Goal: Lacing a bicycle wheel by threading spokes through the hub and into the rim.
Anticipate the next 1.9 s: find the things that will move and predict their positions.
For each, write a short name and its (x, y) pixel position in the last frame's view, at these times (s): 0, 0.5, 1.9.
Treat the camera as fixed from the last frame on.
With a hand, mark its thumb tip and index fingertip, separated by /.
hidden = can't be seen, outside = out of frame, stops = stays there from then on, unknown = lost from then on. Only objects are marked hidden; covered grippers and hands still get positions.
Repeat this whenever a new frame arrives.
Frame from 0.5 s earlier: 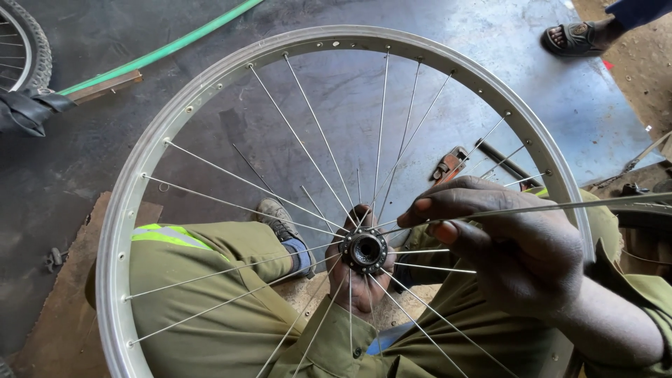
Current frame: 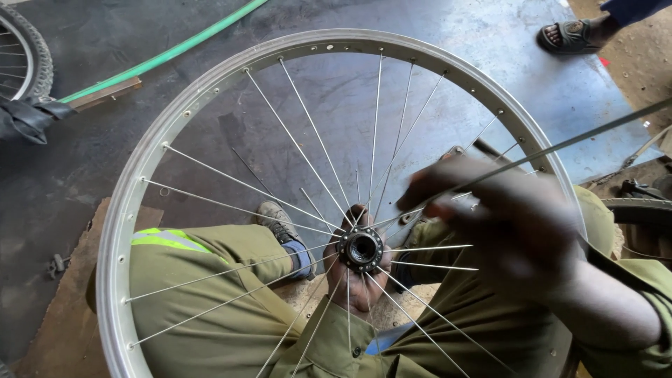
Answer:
silver bicycle wheel with black hub: (361, 249) (359, 253) (343, 279)
left hand: (354, 225)/(360, 212) (344, 237)/(358, 213) (329, 254)/(343, 242)
right hand: (452, 201)/(431, 178) (666, 184)/(656, 159) (403, 221)/(401, 233)

